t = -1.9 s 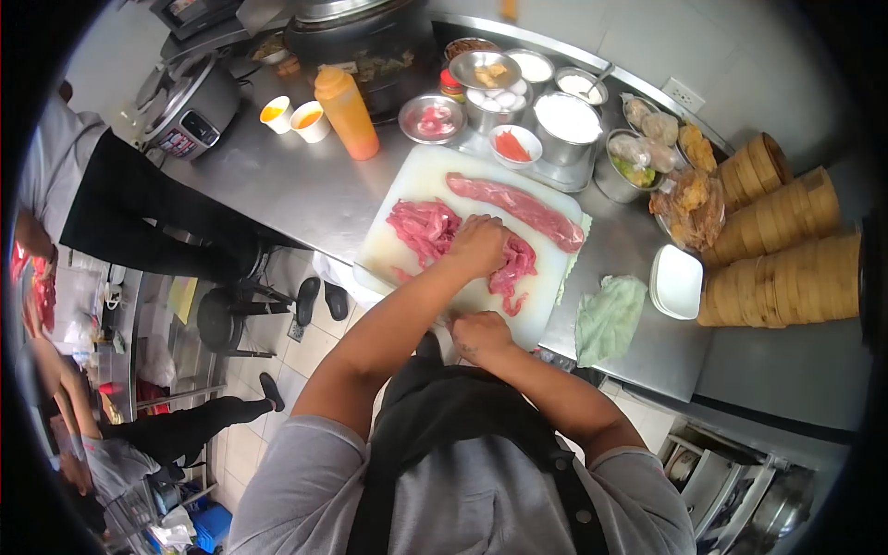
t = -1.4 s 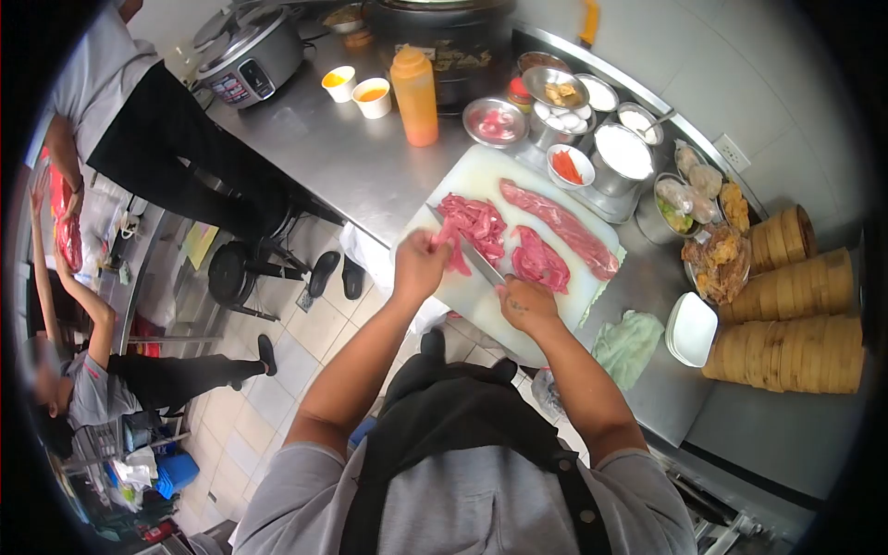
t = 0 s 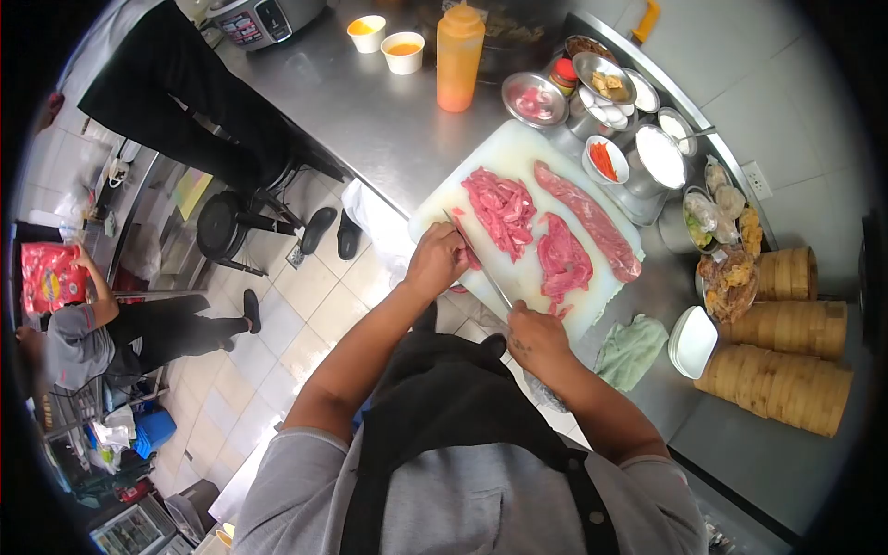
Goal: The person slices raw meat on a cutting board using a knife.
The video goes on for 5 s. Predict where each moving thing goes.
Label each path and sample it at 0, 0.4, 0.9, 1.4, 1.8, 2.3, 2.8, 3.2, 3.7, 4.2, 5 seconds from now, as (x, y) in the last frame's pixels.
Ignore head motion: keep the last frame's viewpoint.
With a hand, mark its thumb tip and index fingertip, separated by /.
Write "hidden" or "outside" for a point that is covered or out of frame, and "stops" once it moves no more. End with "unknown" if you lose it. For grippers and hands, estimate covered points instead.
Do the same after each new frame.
kitchen knife with yellow handle: (493, 284) (502, 262) (470, 243) (482, 291) (516, 280) (507, 265) (503, 261) (497, 276) (495, 260) (480, 244) (501, 244)
raw meat slice: hidden hidden hidden hidden (564, 241) (494, 212) (472, 251) (476, 256) (473, 255) (473, 262) (468, 251)
left hand: (461, 253)/(459, 251) (456, 255)/(455, 251) (459, 256)/(459, 252) (571, 230)/(584, 222) (554, 244)/(562, 238) (501, 227)/(496, 219) (468, 260)/(470, 247) (472, 258)/(470, 250) (469, 259)/(468, 251) (468, 260)/(470, 257) (469, 244)/(474, 239)
right hand: (512, 323)/(516, 317) (516, 297)/(525, 297) (485, 270)/(492, 271) (506, 315)/(508, 313) (528, 309)/(534, 306) (521, 290)/(527, 290) (520, 299)/(529, 301) (516, 321)/(520, 316) (515, 303)/(524, 300) (498, 277)/(505, 272) (517, 274)/(525, 274)

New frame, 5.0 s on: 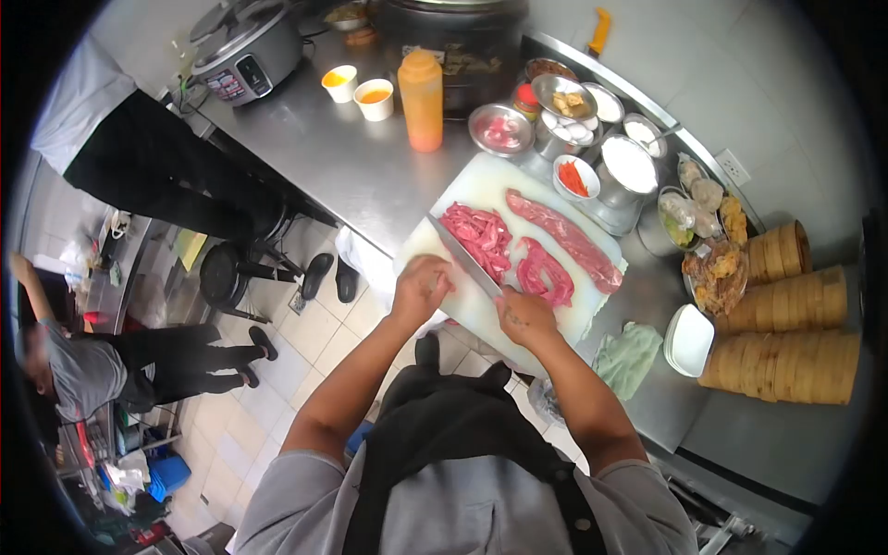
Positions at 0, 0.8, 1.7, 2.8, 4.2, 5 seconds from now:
kitchen knife with yellow handle: (479, 273) (473, 329) (483, 284) (477, 292) (467, 279) (459, 327)
raw meat slice: hidden (542, 277) (454, 277) (444, 284) (440, 289) hidden
left hand: (448, 276)/(451, 271) (530, 292)/(540, 285) (442, 264)/(433, 242) (440, 291)/(437, 283) (440, 284)/(441, 280) (536, 273)/(536, 269)
right hand: (497, 299)/(506, 299) (488, 352)/(495, 349) (507, 312)/(511, 311) (498, 324)/(509, 326) (487, 306)/(496, 307) (482, 347)/(488, 343)

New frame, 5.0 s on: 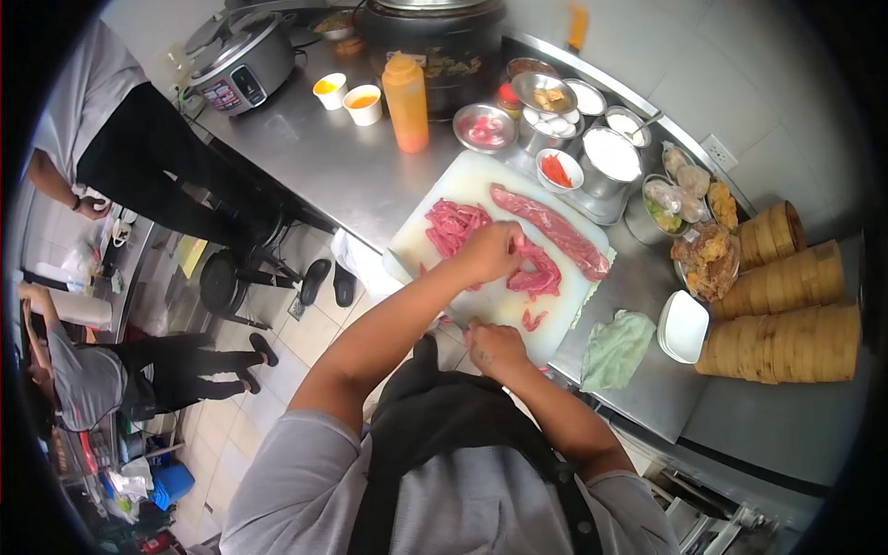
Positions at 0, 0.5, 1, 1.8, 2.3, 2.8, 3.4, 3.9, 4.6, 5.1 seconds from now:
kitchen knife with yellow handle: (447, 316) (463, 276) (460, 296) (454, 295) (453, 278) (432, 264) (458, 320) (449, 311) (468, 270) (449, 279)
raw meat slice: (520, 247) (432, 266) (435, 272) (430, 276) (425, 272) (426, 279) hidden hidden hidden hidden
raw meat slice: hidden hidden hidden hidden hidden hidden (524, 255) (495, 213) (433, 270) (438, 280)
left hand: (519, 260)/(519, 256) (422, 269)/(410, 264) (429, 275)/(427, 270) (425, 277)/(423, 274) (420, 283)/(420, 276) (425, 279)/(424, 274) (523, 245)/(533, 235) (496, 224)/(494, 220) (412, 264)/(411, 253) (436, 282)/(437, 275)
right hand: (469, 335)/(476, 332) (485, 302)/(493, 298) (488, 334)/(494, 332) (477, 333)/(486, 328) (473, 308)/(486, 309) (450, 288)/(459, 288) (475, 339)/(483, 339) (471, 335)/(479, 332) (489, 303)/(497, 299) (470, 312)/(478, 310)

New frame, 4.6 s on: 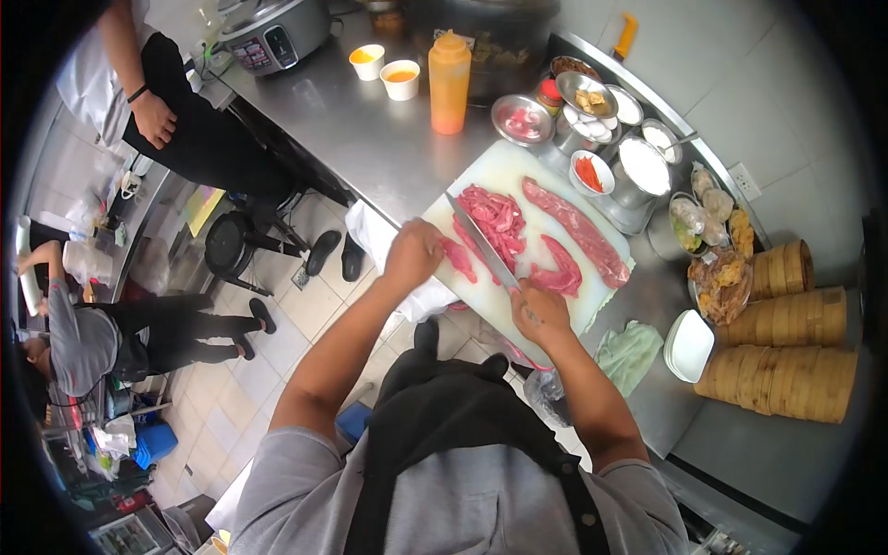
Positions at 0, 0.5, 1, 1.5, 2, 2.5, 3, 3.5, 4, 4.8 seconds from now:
kitchen knife with yellow handle: (494, 261) (472, 267) (474, 276) (476, 260) (454, 273) (479, 281) (493, 262) (469, 253) (476, 266) (475, 269)
raw meat slice: hidden hidden hidden hidden (562, 275) (511, 221) (457, 252) (460, 257) stops
left hand: (437, 248)/(438, 236) (460, 269)/(461, 262) (452, 267)/(449, 264) (453, 266)/(453, 260) (561, 287)/(564, 277) (517, 216)/(522, 207) (446, 257)/(444, 245) (456, 255)/(456, 248) (453, 257)/(451, 250) (451, 263)/(451, 255)
right hand: (511, 297)/(518, 294) (490, 304)/(497, 303) (499, 312)/(508, 311) (494, 288)/(502, 289) (487, 333)/(488, 330) (491, 309)/(500, 308) (511, 304)/(520, 306) (487, 293)/(491, 288) (493, 305)/(504, 305) (494, 305)/(504, 305)

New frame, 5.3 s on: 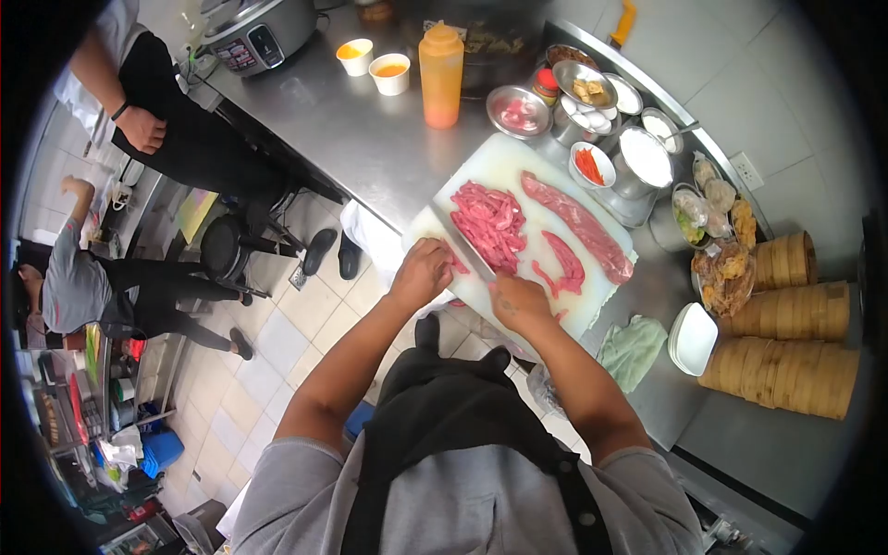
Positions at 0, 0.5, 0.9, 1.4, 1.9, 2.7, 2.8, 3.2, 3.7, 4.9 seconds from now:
kitchen knife with yellow handle: (472, 255) (465, 264) (465, 251) (484, 318) (474, 302) (479, 282) (486, 277) (483, 266) (478, 281) (466, 261)
raw meat slice: hidden hidden hidden (564, 260) (564, 222) (545, 241) (502, 229) (459, 265) (460, 272) (447, 270)
left hand: (449, 267)/(449, 260) (451, 264)/(452, 258) (551, 264)/(567, 253) (556, 257)/(557, 249) (577, 228)/(564, 228) (572, 251)/(552, 248) (525, 259)/(508, 254) (448, 272)/(441, 263) stops
right hand: (492, 288)/(498, 289) (484, 300)/(487, 298) (507, 320)/(507, 315) (497, 343)/(501, 338) (496, 326)/(495, 325) (496, 314)/(497, 312) (504, 305)/(506, 304) (505, 299)/(511, 299) (503, 322)/(513, 319) (483, 285)/(491, 286)

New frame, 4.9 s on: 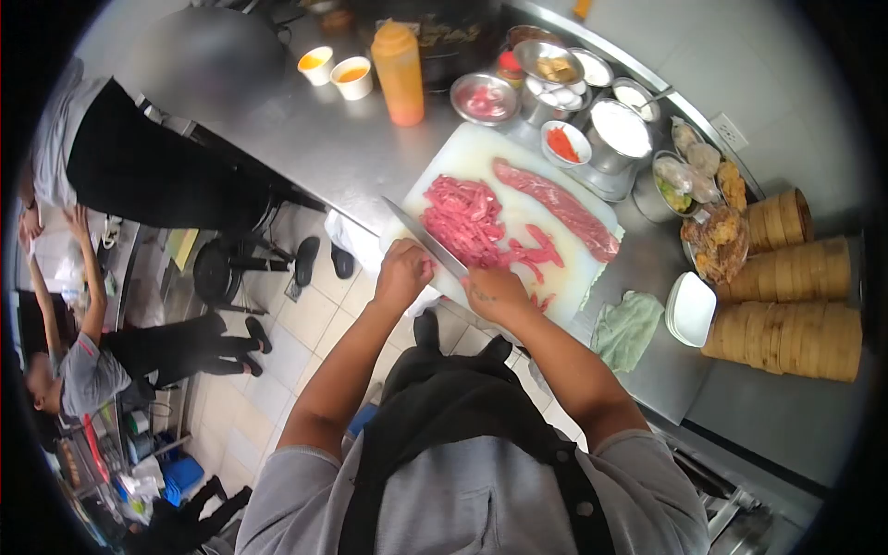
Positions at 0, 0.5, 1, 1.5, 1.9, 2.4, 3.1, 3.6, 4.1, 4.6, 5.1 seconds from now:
kitchen knife with yellow handle: (444, 257) (428, 269) (466, 277) (464, 254) (457, 271) (456, 259) (463, 265) (419, 267) (457, 277) (459, 254) (450, 263)
raw meat slice: hidden hidden (467, 211) (427, 248) (432, 254) (421, 246) hidden hidden hidden hidden hidden
raw meat slice: (545, 244) (545, 244) (545, 244) (545, 244) (545, 244) (545, 244) (545, 244) (514, 229) (464, 207) (439, 254) (438, 257)
left hand: (426, 263)/(425, 261) (538, 266)/(537, 245) (482, 220)/(473, 216) (419, 258)/(418, 246) (427, 253)/(425, 249) (422, 255)/(421, 250) (436, 243)/(439, 237) (546, 269)/(548, 257) (473, 217)/(463, 202) (411, 254)/(406, 242) (430, 259)/(430, 256)
right hand: (464, 279)/(473, 279) (481, 325)/(480, 321) (481, 305)/(484, 304) (486, 289)/(497, 290) (488, 311)/(492, 303) (484, 295)/(493, 293) (486, 297)/(488, 295) (469, 324)/(476, 321) (477, 304)/(477, 299) (487, 289)/(496, 292) (480, 299)/(485, 297)

